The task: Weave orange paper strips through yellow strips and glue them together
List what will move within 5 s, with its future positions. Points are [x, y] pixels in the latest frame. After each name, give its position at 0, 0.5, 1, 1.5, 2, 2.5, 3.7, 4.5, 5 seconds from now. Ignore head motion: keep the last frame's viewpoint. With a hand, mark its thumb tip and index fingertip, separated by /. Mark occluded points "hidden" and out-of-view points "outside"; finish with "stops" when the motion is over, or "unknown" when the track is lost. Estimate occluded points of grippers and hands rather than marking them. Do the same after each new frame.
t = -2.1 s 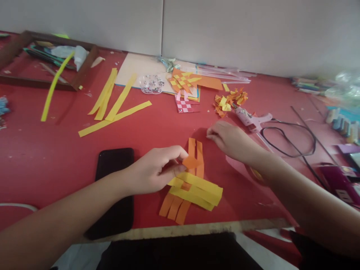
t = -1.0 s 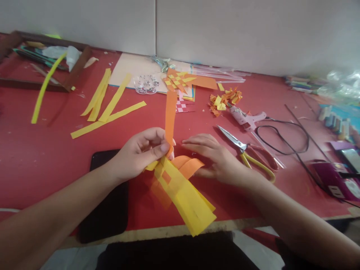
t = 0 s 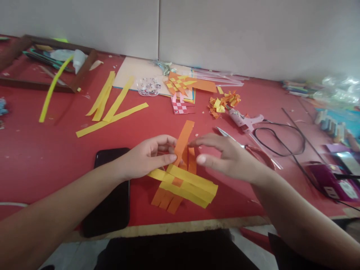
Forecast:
orange and yellow paper weave: [180, 181] [187, 151] [183, 157] [177, 159] [181, 168] [179, 156] [178, 156] [175, 172] [177, 169]
left hand: [181, 158]/[178, 150] [144, 109]/[166, 122] [187, 178]/[183, 139] [176, 143]/[177, 145] [182, 157]/[177, 149] [172, 154]/[174, 148] [169, 147]/[170, 139] [178, 156]/[177, 155] [178, 158]/[180, 156]
right hand: [192, 156]/[191, 153] [199, 133]/[202, 142] [193, 143]/[197, 152] [201, 149]/[193, 139] [188, 159]/[187, 152] [199, 159]/[200, 159] [194, 171]/[187, 173] [203, 166]/[199, 166] [197, 164]/[197, 163]

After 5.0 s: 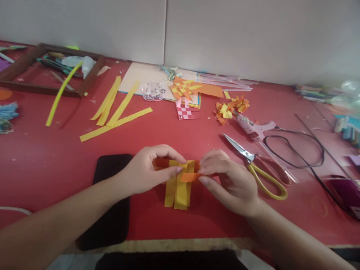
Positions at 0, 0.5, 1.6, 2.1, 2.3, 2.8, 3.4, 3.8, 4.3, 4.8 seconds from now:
orange and yellow paper weave: [180, 180] [183, 180] [183, 181] [181, 181] [181, 183] [181, 182] [184, 180] [185, 178] [185, 179] [189, 188]
left hand: [181, 168]/[184, 165] [181, 173]/[185, 172] [186, 167]/[184, 164] [184, 166]/[184, 161] [184, 165]/[183, 160] [185, 165]/[183, 158] [187, 173]/[185, 161] [186, 172]/[183, 161] [189, 177]/[183, 166] [189, 183]/[188, 183]
right hand: [203, 175]/[203, 175] [191, 180]/[205, 162] [207, 166]/[207, 162] [206, 170]/[204, 171] [206, 171]/[202, 172] [207, 173]/[199, 177] [188, 175]/[196, 168] [193, 168]/[203, 158] [194, 169]/[197, 171] [194, 172]/[198, 174]

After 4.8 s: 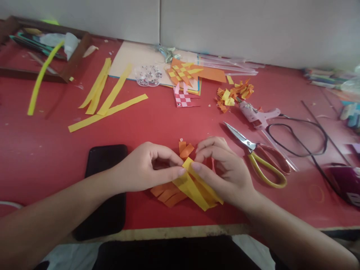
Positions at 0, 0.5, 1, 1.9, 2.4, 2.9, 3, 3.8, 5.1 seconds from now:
orange and yellow paper weave: [187, 178] [184, 177] [183, 179] [184, 169] [183, 171] [183, 173] [182, 174] [181, 177] [181, 188]
left hand: [186, 173]/[186, 174] [182, 167]/[184, 170] [181, 171]/[178, 174] [185, 158]/[186, 156] [186, 157]/[185, 159] [183, 160]/[183, 161] [182, 162]/[182, 162] [183, 165]/[183, 166] [186, 178]/[180, 172]
right hand: [192, 162]/[196, 164] [188, 167]/[187, 168] [191, 165]/[191, 172] [196, 158]/[195, 159] [192, 161]/[193, 163] [191, 164]/[192, 167] [191, 166]/[192, 168] [195, 165]/[193, 152] [192, 178]/[193, 178]

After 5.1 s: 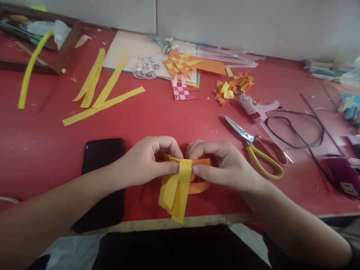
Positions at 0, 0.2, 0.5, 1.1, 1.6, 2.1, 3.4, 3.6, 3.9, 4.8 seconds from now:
left hand: [185, 170]/[179, 164] [184, 163]/[180, 161] [180, 162]/[189, 168] [184, 161]/[188, 174] [184, 162]/[189, 174] [185, 163]/[189, 175] [179, 154]/[188, 158] [179, 155]/[188, 158] [178, 154]/[183, 155] [180, 162]/[184, 148]
right hand: [190, 169]/[192, 169] [191, 167]/[193, 168] [191, 163]/[191, 164] [192, 170]/[197, 170] [192, 171]/[198, 172] [193, 170]/[195, 170] [191, 158]/[187, 159] [191, 157]/[186, 159] [191, 156]/[188, 148] [192, 159]/[186, 152]

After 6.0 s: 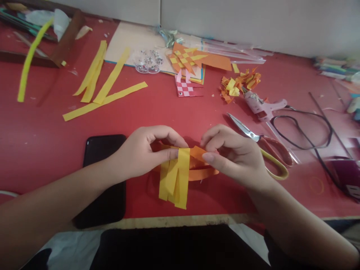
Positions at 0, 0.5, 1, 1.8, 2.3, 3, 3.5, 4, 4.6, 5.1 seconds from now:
orange and yellow paper weave: [179, 171] [178, 172] [177, 173] [184, 167] [185, 165] [185, 169] [183, 164] stops
left hand: [182, 150]/[185, 148] [183, 150]/[185, 148] [179, 153]/[189, 147] [179, 151]/[187, 135] [179, 149]/[176, 148] [187, 153]/[183, 137] [185, 151]/[182, 141] [186, 151]/[184, 136] [183, 147]/[182, 140] [186, 151]/[182, 140]
right hand: [202, 154]/[208, 159] [199, 155]/[206, 163] [195, 155]/[197, 161] [197, 149]/[197, 151] [195, 148]/[200, 151] [196, 153]/[205, 158] [202, 148]/[203, 138] [202, 146]/[203, 136] [201, 144]/[201, 136] [198, 145]/[199, 136]

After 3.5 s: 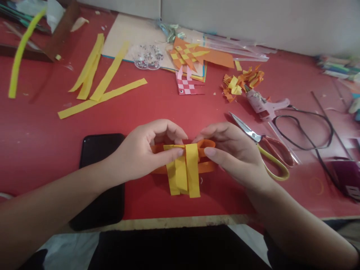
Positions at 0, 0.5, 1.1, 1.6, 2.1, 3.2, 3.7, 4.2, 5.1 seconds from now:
orange and yellow paper weave: [184, 165] [184, 165] [184, 165] [181, 166] [181, 164] [178, 174] [178, 176] [179, 173] [182, 167]
left hand: [185, 151]/[183, 141] [187, 151]/[184, 135] [183, 147]/[183, 140] [187, 151]/[183, 140] [183, 146]/[182, 142] [183, 152]/[185, 152] [185, 153]/[187, 156] [185, 153]/[186, 147] [186, 152]/[182, 138]
right hand: [204, 148]/[204, 138] [203, 147]/[204, 136] [202, 144]/[202, 136] [199, 145]/[201, 136] [200, 144]/[201, 138] [189, 155]/[189, 147] [190, 155]/[190, 152] [193, 156]/[192, 157] [202, 152]/[191, 147]

